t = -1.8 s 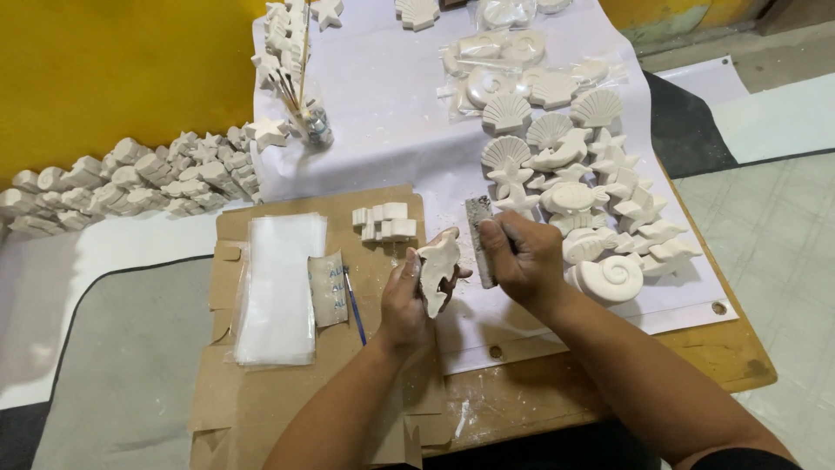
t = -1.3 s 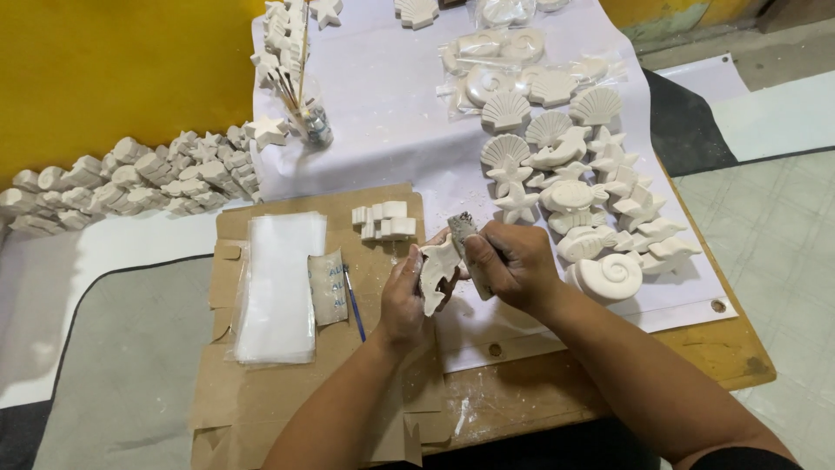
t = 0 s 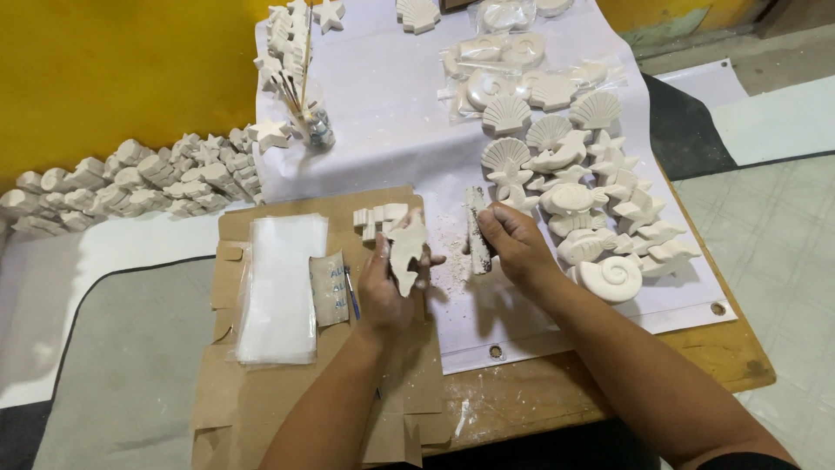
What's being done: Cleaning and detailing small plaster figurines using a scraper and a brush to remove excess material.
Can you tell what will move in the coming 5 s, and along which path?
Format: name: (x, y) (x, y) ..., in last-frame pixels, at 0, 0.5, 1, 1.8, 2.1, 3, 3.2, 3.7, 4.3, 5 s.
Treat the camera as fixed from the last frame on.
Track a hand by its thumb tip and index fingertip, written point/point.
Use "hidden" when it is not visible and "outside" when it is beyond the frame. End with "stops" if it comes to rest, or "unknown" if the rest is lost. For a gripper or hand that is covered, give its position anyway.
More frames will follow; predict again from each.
white plaster dolphin figurine: (406, 249) (343, 226) (354, 222) (396, 234) (413, 235) (434, 239) (437, 240) (440, 244) stops
plaster-crusted metal scraper: (478, 231) (437, 220) stops
blue-handled paintbrush: (355, 303) (355, 303) (369, 349) (466, 234) (501, 226) (547, 238) (547, 246) (548, 244) (549, 243) (557, 247)
left hand: (379, 236)/(420, 220) (312, 224)/(349, 209) (323, 212)/(362, 202) (372, 222)/(408, 218) (387, 227)/(420, 218) (429, 248)/(433, 213) (439, 254)/(432, 214) (441, 258)/(436, 212) stops
right hand: (487, 209)/(485, 237) (442, 232)/(453, 207) (373, 347)/(388, 335) (474, 251)/(469, 240) (499, 231)/(493, 226) (505, 239)/(493, 230) (501, 246)/(490, 246) stops

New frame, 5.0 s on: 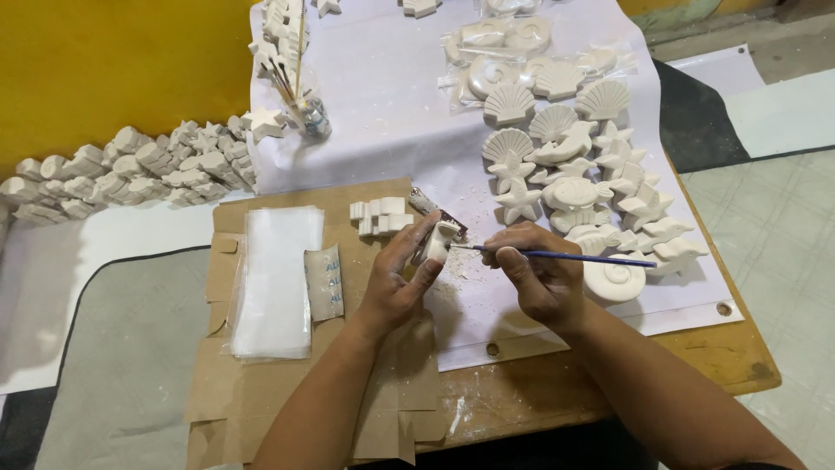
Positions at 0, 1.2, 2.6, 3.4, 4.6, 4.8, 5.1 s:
white plaster dolphin figurine: (438, 244) (439, 246) (438, 248) (416, 265) stops
blue-handled paintbrush: (551, 255) (558, 263) (555, 273) (541, 269) (537, 255) (536, 265) (532, 282)
left hand: (437, 261)/(435, 211) (438, 262)/(438, 216) (421, 253)/(443, 220) (400, 242)/(439, 238) stops
right hand: (501, 247)/(485, 249) (511, 250)/(496, 254) (506, 258)/(489, 261) (497, 267)/(475, 267) (501, 258)/(480, 265) (494, 267)/(477, 276) (492, 280)/(472, 281)

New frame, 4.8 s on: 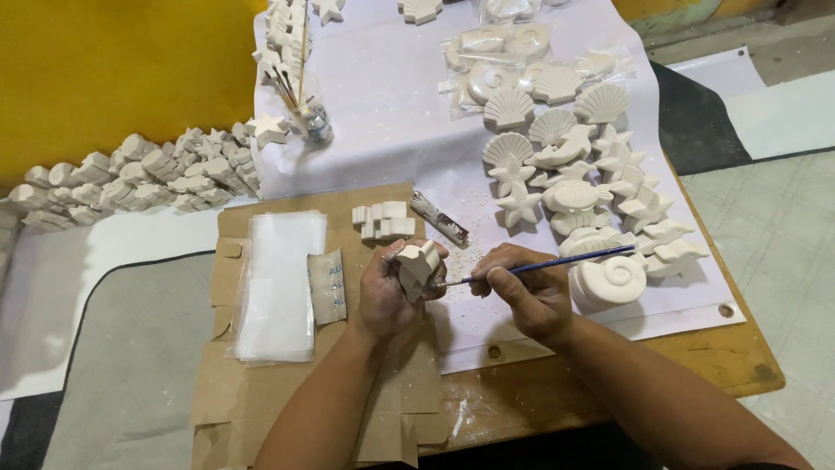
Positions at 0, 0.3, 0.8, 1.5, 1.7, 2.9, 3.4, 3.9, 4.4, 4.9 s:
white plaster dolphin figurine: (417, 268) (414, 267) (414, 262) (412, 261) (413, 260) (419, 252) (428, 246) (430, 246) (431, 251) (435, 254)
blue-handled paintbrush: (535, 266) (531, 284) (508, 314) (522, 300) (515, 304) (518, 303) (502, 306) (507, 292) (519, 275) (531, 253)
left hand: (399, 241)/(443, 245) (398, 240)/(442, 244) (396, 242)/(443, 242) (394, 238)/(440, 241) (394, 237)/(439, 240) (395, 231)/(440, 218) (401, 236)/(434, 225) (406, 233)/(434, 228) (405, 234)/(435, 231) (410, 238)/(444, 227)
right hand: (494, 269)/(477, 278) (491, 282)/(472, 283) (465, 304)/(450, 297) (485, 288)/(465, 284) (479, 289)/(460, 288) (477, 287)/(462, 284) (459, 282)/(451, 281) (466, 269)/(456, 266) (479, 259)/(469, 262) (489, 242)/(475, 252)

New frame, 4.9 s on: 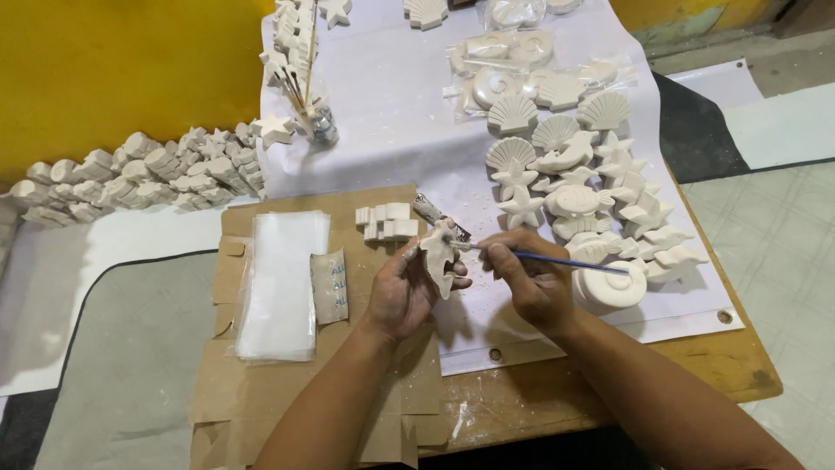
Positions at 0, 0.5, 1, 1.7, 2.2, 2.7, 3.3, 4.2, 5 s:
blue-handled paintbrush: (535, 256) (538, 257) (538, 261) (547, 267) (546, 271) (549, 272) (551, 270) (540, 277) (542, 268)
right hand: (493, 244)/(479, 254) (494, 250)/(484, 263) (494, 251)/(480, 261) (507, 246)/(490, 249) (500, 256)/(485, 263) (502, 256)/(488, 266) (507, 252)/(489, 258) (493, 261)/(474, 264) (497, 256)/(480, 267)

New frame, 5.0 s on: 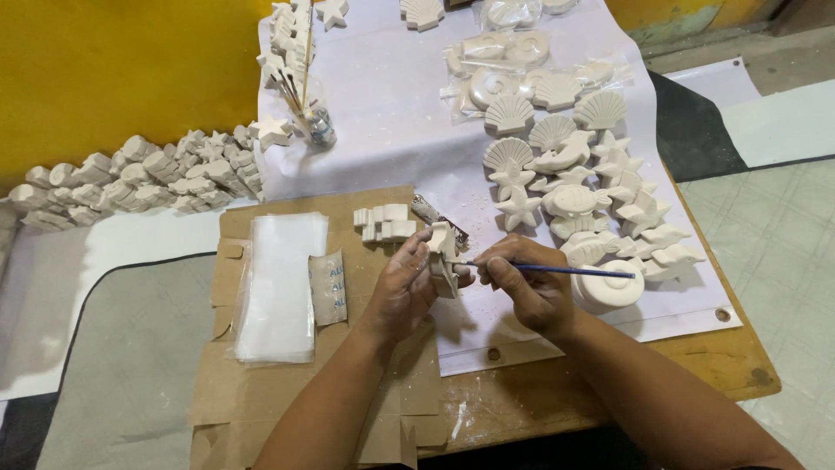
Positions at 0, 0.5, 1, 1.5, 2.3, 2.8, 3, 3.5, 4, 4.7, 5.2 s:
blue-handled paintbrush: (539, 268) (545, 270) (549, 259) (543, 260) (533, 269) (536, 269) (543, 263) (532, 278) (527, 281) (544, 265) (544, 266)
left hand: (424, 249)/(436, 234) (434, 246)/(440, 238) (434, 242)/(437, 247) (433, 242)/(437, 246) (440, 244)/(439, 238) (435, 242)/(432, 238) (437, 241)/(434, 236) (439, 240)/(434, 237) (436, 241)/(430, 237) (427, 234)/(429, 231) (425, 232)/(432, 231)
right hand: (493, 257)/(477, 268) (501, 254)/(486, 262) (507, 239)/(492, 245) (502, 243)/(487, 248) (486, 263)/(479, 282) (487, 265)/(479, 282) (499, 251)/(491, 270) (483, 265)/(476, 279) (482, 266)/(471, 277) (498, 252)/(487, 269) (496, 256)/(488, 276)

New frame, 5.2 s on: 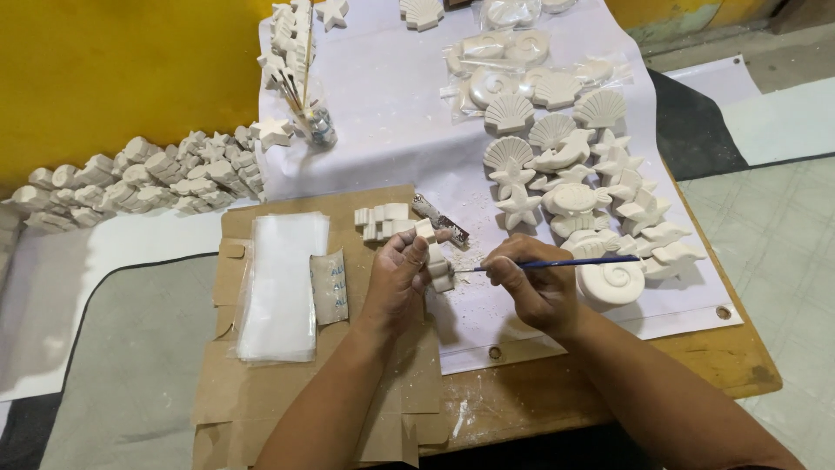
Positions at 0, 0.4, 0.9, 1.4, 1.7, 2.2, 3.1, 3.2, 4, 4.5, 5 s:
left hand: (425, 230)/(432, 229) (429, 236)/(435, 231) (431, 242)/(437, 229) (420, 235)/(434, 218) (417, 236)/(434, 218) (411, 242)/(428, 225) (413, 236)/(424, 223) (415, 237)/(425, 225) (418, 235)/(428, 226) (425, 239)/(433, 230) (431, 241)/(440, 233)
right hand: (495, 254)/(488, 274) (492, 260)/(485, 276) (498, 248)/(482, 248) (492, 256)/(483, 274) (492, 252)/(483, 269) (491, 254)/(482, 269) (490, 263)/(485, 284) (495, 251)/(486, 270) (496, 249)/(487, 263) (492, 256)/(485, 272) (499, 250)/(488, 265)

